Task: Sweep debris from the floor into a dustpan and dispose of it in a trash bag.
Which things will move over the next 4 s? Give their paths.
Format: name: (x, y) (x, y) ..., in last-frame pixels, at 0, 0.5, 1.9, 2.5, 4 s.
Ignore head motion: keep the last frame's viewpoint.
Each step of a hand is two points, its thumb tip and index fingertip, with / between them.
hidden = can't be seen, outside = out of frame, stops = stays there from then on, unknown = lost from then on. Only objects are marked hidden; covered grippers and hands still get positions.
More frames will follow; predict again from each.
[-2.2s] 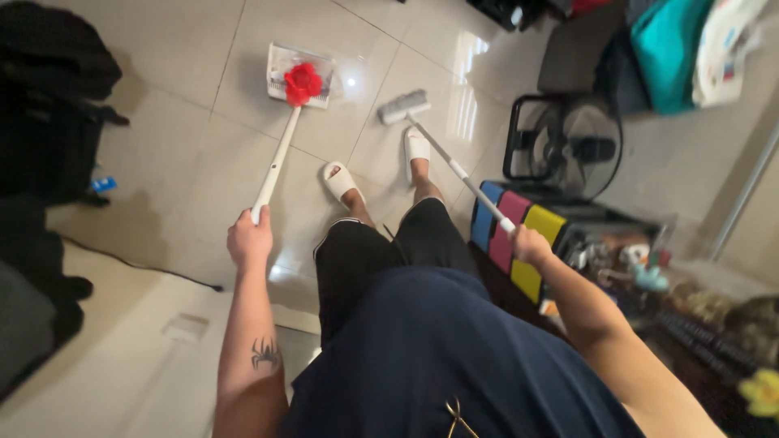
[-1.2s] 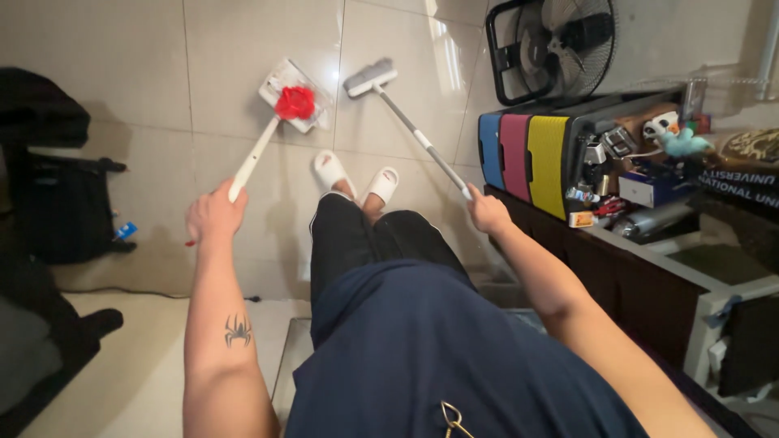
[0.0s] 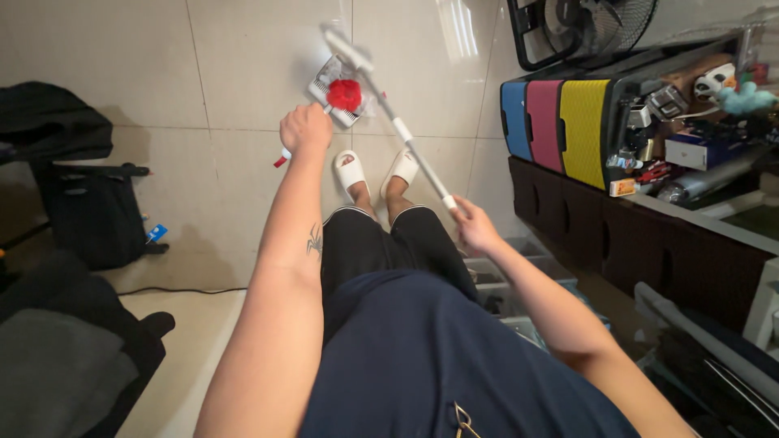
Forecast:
white long-handled dustpan: (337, 96) (333, 101) (307, 117) (303, 120) (268, 161)
gray and white broom: (398, 124) (398, 109) (375, 144) (400, 117) (320, 190)
red artificial flower: (344, 95) (339, 103) (311, 118) (305, 121) (265, 159)
clear plastic wrapper with pink print: (374, 97) (331, 142) (331, 142) (331, 142) hidden
left hand: (320, 117)/(317, 122) (315, 122)/(313, 126) (286, 148)/(280, 151) (265, 171)/(258, 168) (248, 209)/(241, 205)
right hand: (451, 210)/(449, 197) (433, 181)/(435, 166) (435, 220)/(427, 210) (427, 193)/(432, 175) (386, 250)/(379, 237)

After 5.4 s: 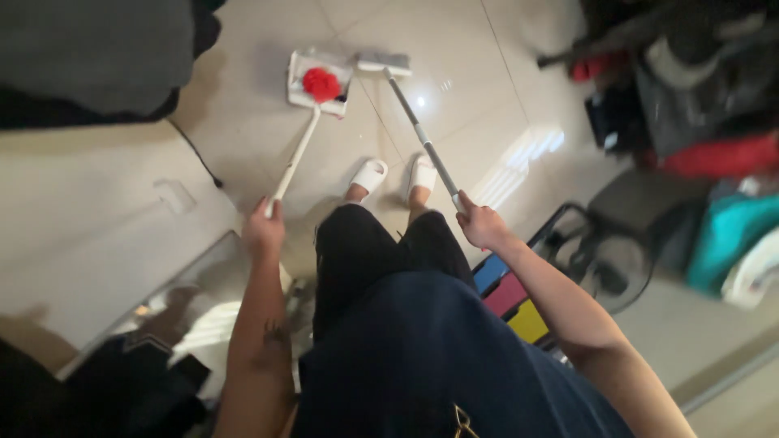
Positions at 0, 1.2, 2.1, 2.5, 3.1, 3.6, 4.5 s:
white long-handled dustpan: (319, 86) (322, 199) (320, 205) (321, 211) (338, 164) (444, 51) outside
gray and white broom: (420, 131) (358, 196) (369, 254) (382, 263) (465, 227) (676, 87) outside
red artificial flower: (321, 84) (324, 196) (328, 212) (324, 212) (339, 166) (447, 55) outside
clear plastic wrapper with pink print: hidden (314, 174) hidden hidden (341, 149) (454, 37) outside
left hand: (281, 201)/(270, 197) (316, 224)/(308, 230) (307, 225)/(302, 226) (319, 273)/(313, 280) (323, 253)/(313, 258) (384, 145)/(367, 153) outside
right hand: (458, 213)/(463, 187) (433, 189)/(431, 179) (434, 255)/(428, 233) (459, 265)/(456, 244) (545, 234)/(531, 219) (670, 97)/(671, 87) outside

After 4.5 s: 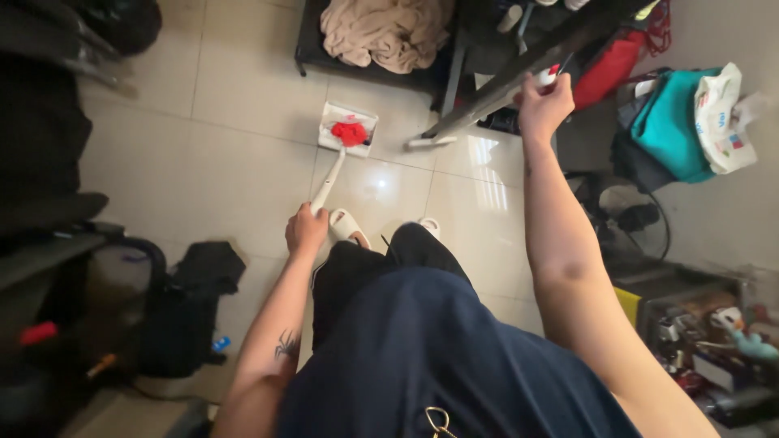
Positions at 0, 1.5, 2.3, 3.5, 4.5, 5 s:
white long-handled dustpan: (347, 131) (189, 105) outside outside outside (218, 13)
gray and white broom: (481, 113) (472, 143) stops
red artificial flower: (348, 133) (191, 104) outside outside outside (221, 13)
clear plastic wrapper with pink print: (352, 118) (177, 91) outside outside outside (205, 3)
black trash bag with rubbish: hidden outside outside outside (209, 10) (222, 94)
left hand: (323, 210)/(314, 210) (256, 173)/(230, 169) (220, 30)/(220, 27) outside (216, 77)/(217, 81) (261, 151)/(263, 152)
right hand: (528, 75)/(540, 86) (259, 160)/(251, 150) (200, 13)/(200, 11) outside outside (294, 14)/(294, 12)

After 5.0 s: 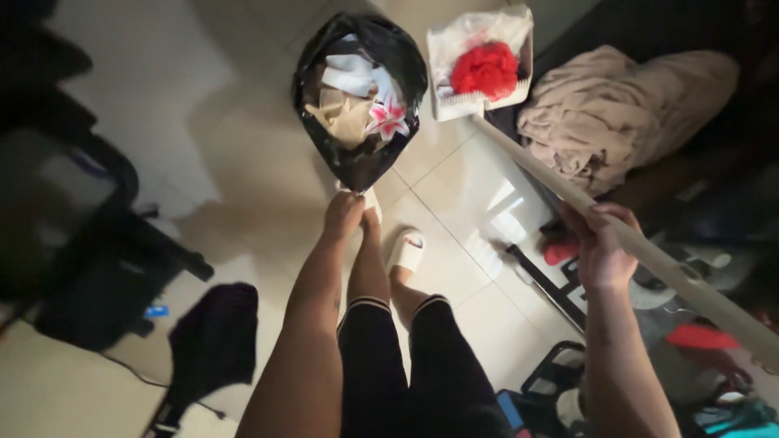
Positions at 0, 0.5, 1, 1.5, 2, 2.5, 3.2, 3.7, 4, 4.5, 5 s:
white long-handled dustpan: (481, 67) (323, 168) (344, 198) (351, 205) (345, 184) (325, 190) (295, 185) (295, 221) (314, 215) (341, 194) (337, 176)
red artificial flower: (484, 71) (341, 143) (358, 183) (360, 200) (354, 179) (338, 182) (313, 164) (307, 191) (323, 187) (338, 187) (344, 184)
clear plastic wrapper with pink print: (476, 35) (296, 162) (323, 195) (330, 202) (323, 182) (303, 190) (294, 212) (299, 242) (315, 234) (326, 225) (332, 212)
black trash bag with rubbish: (359, 97) (339, 163) (341, 178) (345, 164) (352, 154) (343, 154) (334, 164) (328, 185) (333, 184) (349, 189) (347, 186)
left hand: (356, 200)/(355, 201) (361, 221)/(367, 208) (362, 241)/(366, 232) (309, 173)/(307, 168) (306, 139)/(295, 112) (293, 150)/(281, 118) (297, 191)/(287, 194) (278, 196)/(281, 196) (291, 200)/(290, 201) (307, 201)/(307, 207) (307, 206)/(305, 210)
right hand: (598, 216)/(598, 208) (472, 279)/(468, 275) (454, 286)/(451, 280) (461, 295)/(462, 291) (455, 274)/(452, 268) (442, 263)/(439, 255) (411, 273)/(401, 266) (407, 311)/(396, 311) (427, 309)/(409, 307) (402, 307)/(399, 306) (440, 304)/(454, 291)

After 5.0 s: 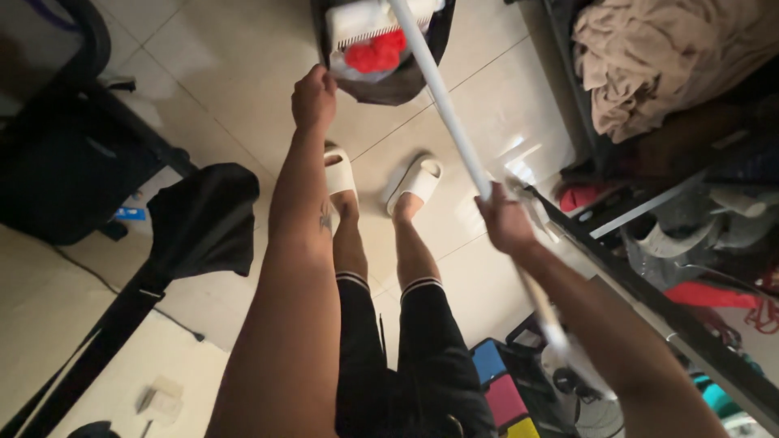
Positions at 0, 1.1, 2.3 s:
white long-handled dustpan: (375, 24) (368, 15) (604, 35)
red artificial flower: (375, 52) (395, 47) (395, 47)
black trash bag with rubbish: (381, 51) (377, 42) (386, 26)
right hand: (477, 201)/(491, 191) (535, 175)/(550, 146) (557, 210)/(578, 162)

